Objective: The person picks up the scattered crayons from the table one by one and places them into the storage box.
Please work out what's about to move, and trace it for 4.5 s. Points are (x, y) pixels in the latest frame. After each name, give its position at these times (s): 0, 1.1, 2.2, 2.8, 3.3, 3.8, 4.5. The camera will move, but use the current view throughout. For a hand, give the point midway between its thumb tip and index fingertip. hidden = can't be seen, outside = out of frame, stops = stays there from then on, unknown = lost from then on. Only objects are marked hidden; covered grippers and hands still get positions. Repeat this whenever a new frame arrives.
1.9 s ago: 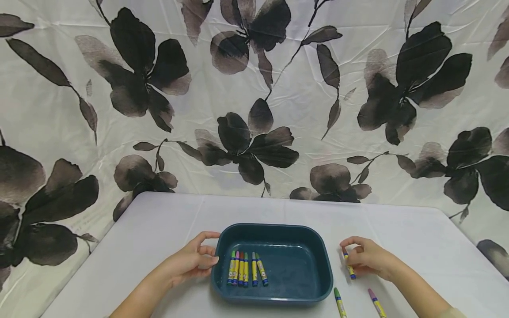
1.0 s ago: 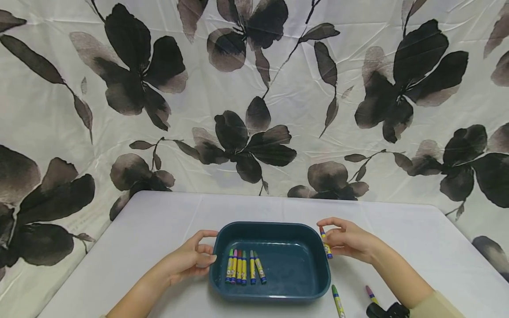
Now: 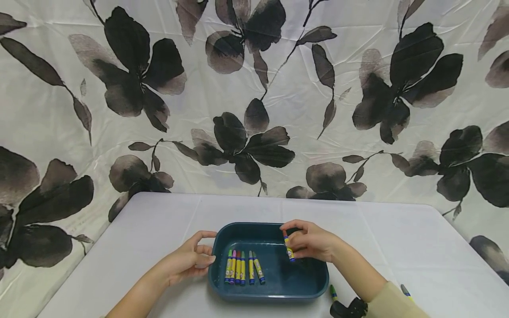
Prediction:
brown-tipped crayon with yellow wrapper: (289, 247) (269, 265) (264, 267) stops
right hand: (276, 236) (256, 254) (269, 237) (300, 219) (318, 216) (341, 220) (371, 231)

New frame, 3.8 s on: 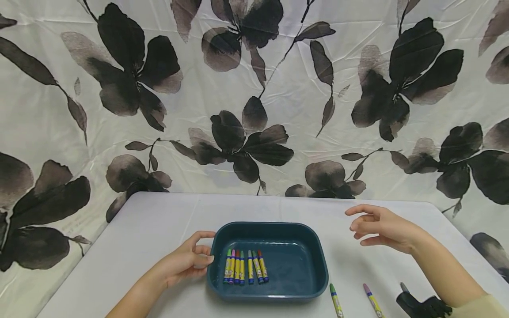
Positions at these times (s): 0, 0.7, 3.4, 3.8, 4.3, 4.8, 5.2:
gray-tipped crayon with yellow wrapper: (404, 288) (404, 288) (404, 288) (411, 293) (409, 293) (405, 282) (391, 272)
right hand: (340, 219) (371, 230) unknown

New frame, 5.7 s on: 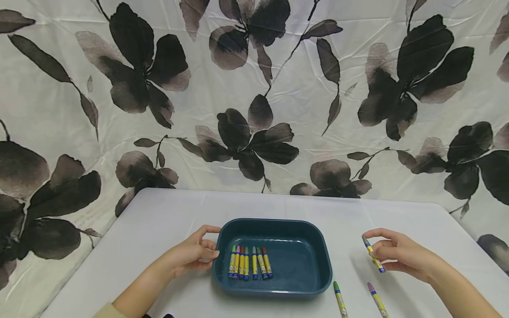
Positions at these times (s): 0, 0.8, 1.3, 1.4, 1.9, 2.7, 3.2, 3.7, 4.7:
gray-tipped crayon with yellow wrapper: (374, 254) (341, 240) (325, 238) (321, 238) (303, 238) (285, 248) (278, 255) (274, 258) (271, 263)
right hand: (357, 242) (328, 231) (312, 227) (309, 227) (291, 228) (274, 239) (267, 245) (263, 248) (275, 232)

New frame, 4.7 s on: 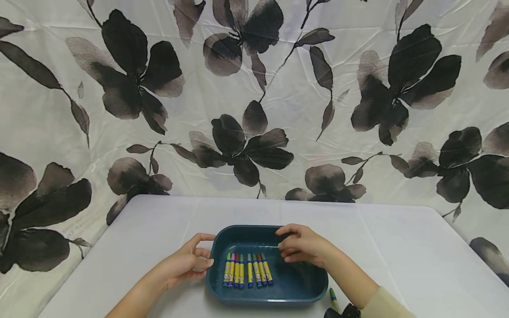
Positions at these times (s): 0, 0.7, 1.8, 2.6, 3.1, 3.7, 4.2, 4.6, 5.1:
right hand: (270, 238) (291, 231) (311, 236) (329, 247) (336, 258) (340, 268) (346, 275) (354, 283) (358, 289)

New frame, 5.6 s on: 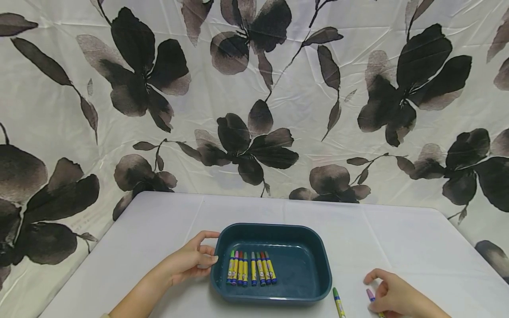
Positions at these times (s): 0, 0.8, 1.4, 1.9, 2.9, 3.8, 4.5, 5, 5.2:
lilac-tipped crayon with yellow wrapper: (375, 304) (376, 305) (375, 296) (365, 285) (338, 252) (311, 243) (293, 252) (285, 261) (282, 263)
right hand: (357, 294) (359, 295) (356, 282) (344, 268) (321, 238) (296, 230) (279, 240) (271, 247) (268, 250)

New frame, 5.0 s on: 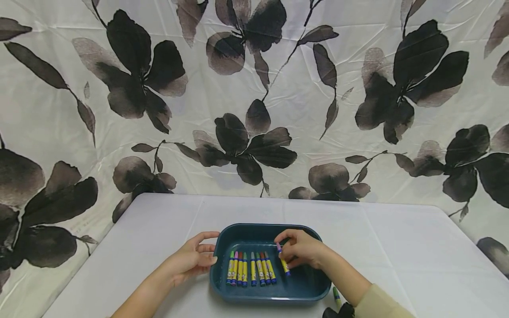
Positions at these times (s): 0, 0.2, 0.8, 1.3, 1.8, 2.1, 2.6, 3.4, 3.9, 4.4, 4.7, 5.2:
lilac-tipped crayon with yellow wrapper: (284, 261) (281, 263) (278, 265) (278, 266) stops
right hand: (270, 247) (267, 250) (264, 253) (264, 254) (268, 248) (273, 242) (294, 236) (317, 236) (324, 248) (326, 261) (328, 268) (329, 278)

